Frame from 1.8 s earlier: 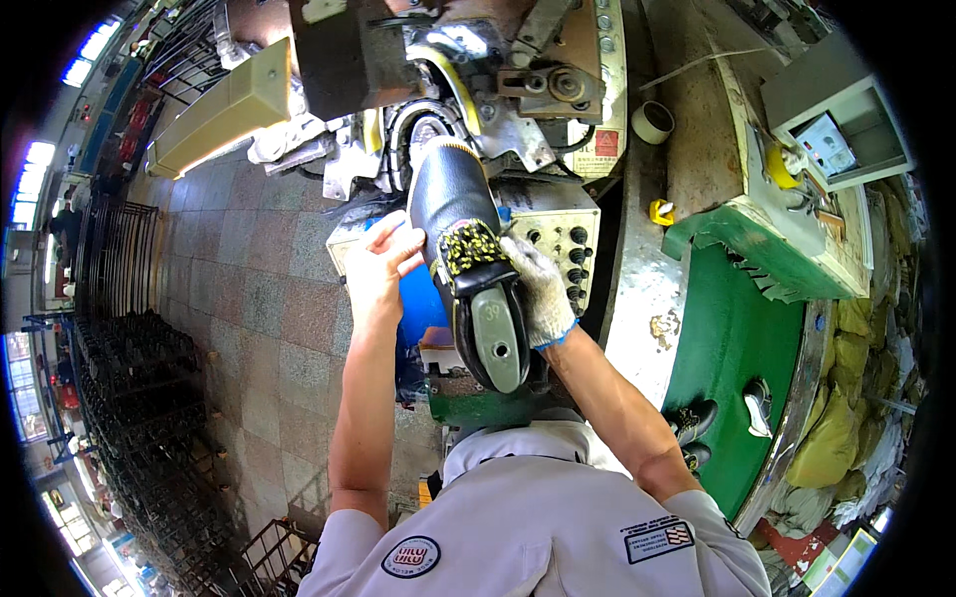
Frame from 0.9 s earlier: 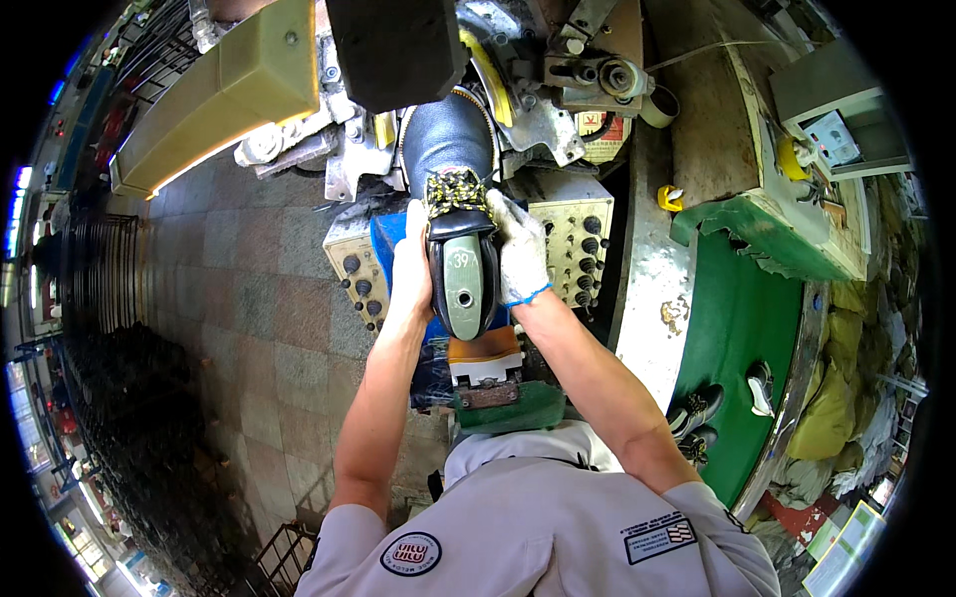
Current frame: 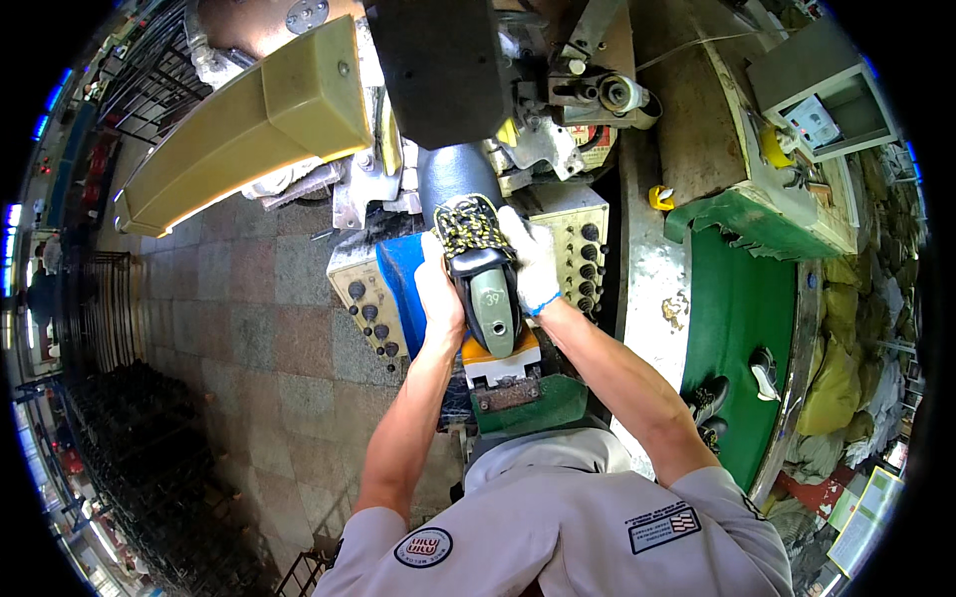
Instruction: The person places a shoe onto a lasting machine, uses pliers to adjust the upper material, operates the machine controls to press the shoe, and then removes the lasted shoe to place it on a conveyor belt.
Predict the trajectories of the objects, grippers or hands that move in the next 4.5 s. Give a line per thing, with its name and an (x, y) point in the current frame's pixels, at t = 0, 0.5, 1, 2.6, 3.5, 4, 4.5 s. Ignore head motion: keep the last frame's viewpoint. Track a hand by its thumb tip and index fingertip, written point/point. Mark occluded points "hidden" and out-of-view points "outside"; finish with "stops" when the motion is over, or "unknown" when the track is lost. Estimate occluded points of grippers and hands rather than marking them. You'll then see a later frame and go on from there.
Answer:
black shoe with yellow laces: (472, 243) (467, 262) (443, 243) (539, 327) (673, 384) (699, 421) (674, 405)
left hand: (424, 237)/(464, 231) (437, 291)/(419, 270) (492, 269)/(460, 263) (498, 402)/(571, 341) (734, 376)/(722, 354) (730, 369)/(715, 356) (643, 348)/(631, 341)
right hand: (499, 213)/(485, 229) (624, 296)/(611, 287) (699, 493)/(686, 472) (691, 316)/(600, 276) (717, 419)/(744, 352) (752, 413)/(748, 389) (747, 381)/(736, 395)

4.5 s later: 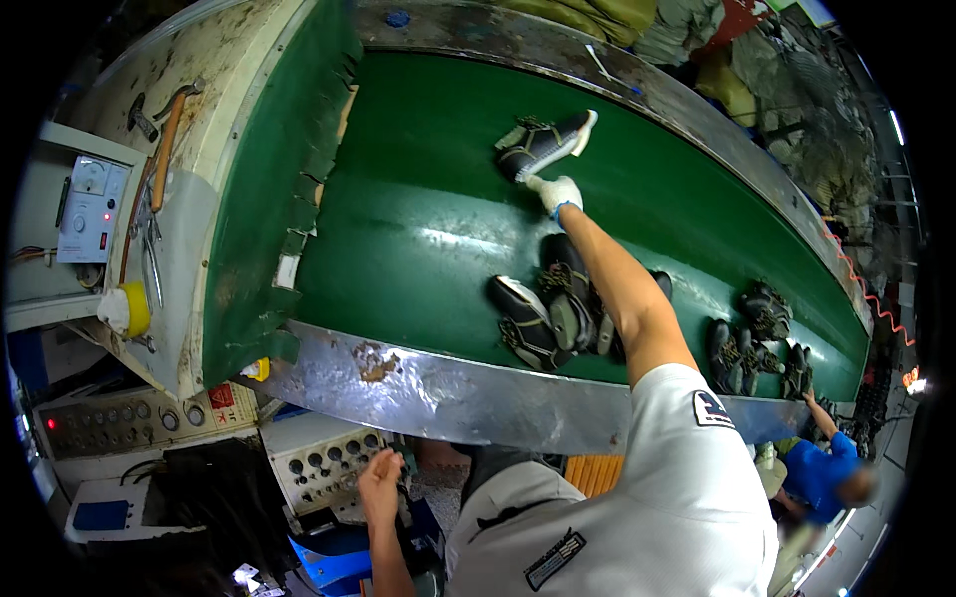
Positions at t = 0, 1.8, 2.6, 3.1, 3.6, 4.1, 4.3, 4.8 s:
black shoe with yellow laces: (544, 146) outside (294, 588) (301, 586) (316, 590) (303, 594) stops
left hand: (395, 459)/(393, 453) outside outside/(297, 581) (302, 594)/(295, 580) outside/(313, 592) outside stops
right hand: (530, 178)/(554, 187) (282, 593)/(278, 578) (283, 576)/(285, 568) (284, 573)/(285, 563) (301, 573)/(295, 549) (384, 588)/(349, 567) stops

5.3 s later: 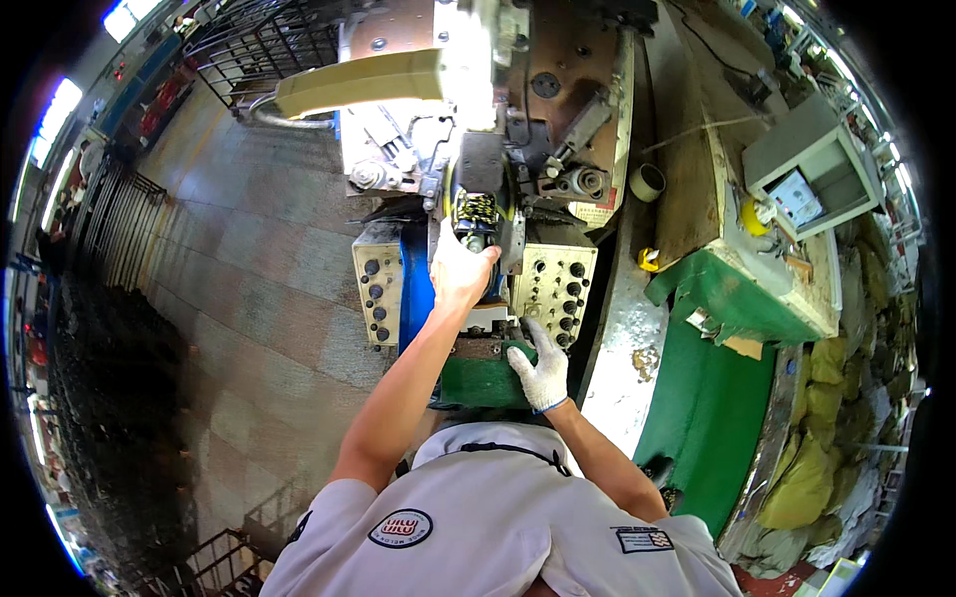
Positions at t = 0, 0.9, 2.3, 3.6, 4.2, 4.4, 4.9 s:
black shoe with yellow laces: (476, 224) (536, 352) (665, 490) hidden hidden hidden hidden
left hand: (494, 250)/(462, 222) (486, 325)/(503, 309) (484, 323)/(475, 314) (519, 331)/(516, 329) (521, 340)/(518, 338) (517, 339)/(516, 336) (506, 334)/(507, 322)
right hand: (510, 351)/(532, 320) (577, 349)/(575, 295) (661, 477)/(671, 486) (507, 360)/(515, 338) (511, 360)/(518, 343) (508, 360)/(513, 347) (503, 359)/(508, 342)

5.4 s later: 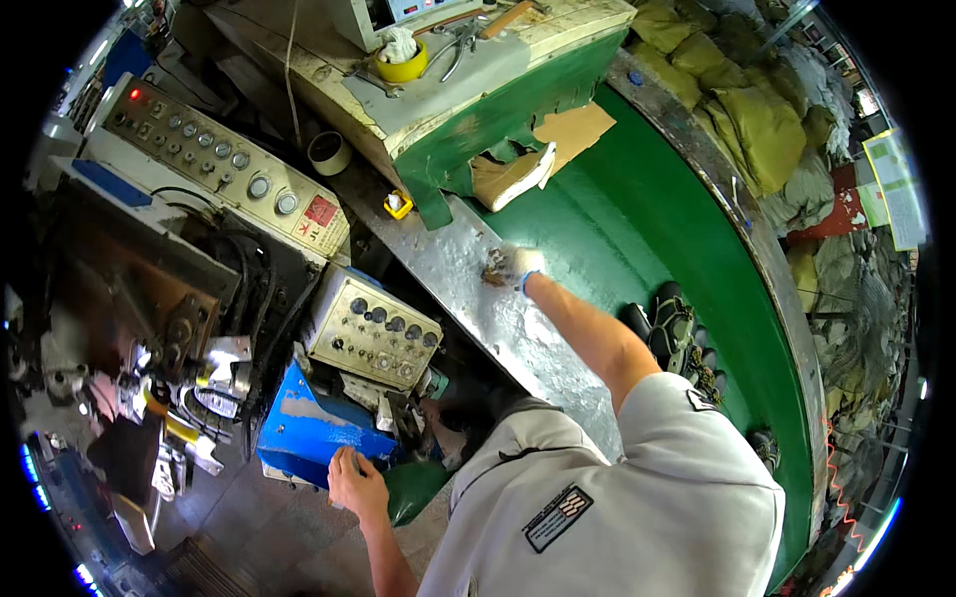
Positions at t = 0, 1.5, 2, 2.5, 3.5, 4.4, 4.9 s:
tan suede boot: (512, 176) (343, 421) (300, 476) (280, 447) (263, 425) (273, 410) (275, 420)
left hand: (357, 454)/(350, 451) (324, 460)/(327, 441) (348, 504)/(313, 482) (248, 451)/(245, 434) (262, 432)/(276, 416) (268, 428)/(282, 413) (258, 449)/(271, 434)
right hand: (504, 243)/(499, 247) (394, 412)/(360, 392) (323, 424)/(318, 422) (279, 424)/(275, 410) (253, 405)/(251, 399) (270, 391)/(275, 388) (277, 405)/(284, 387)

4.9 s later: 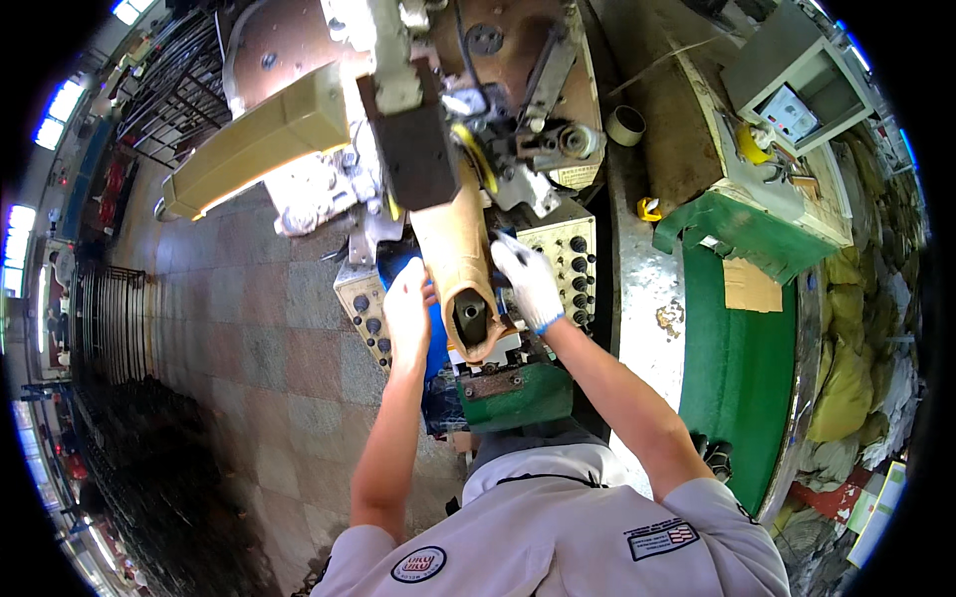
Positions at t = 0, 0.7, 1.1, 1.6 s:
left hand: (414, 264)/(425, 263) (475, 307)/(422, 269) (468, 302)/(430, 269) (477, 304)/(438, 270)
right hand: (496, 247)/(492, 240) (530, 376)/(535, 334) stops

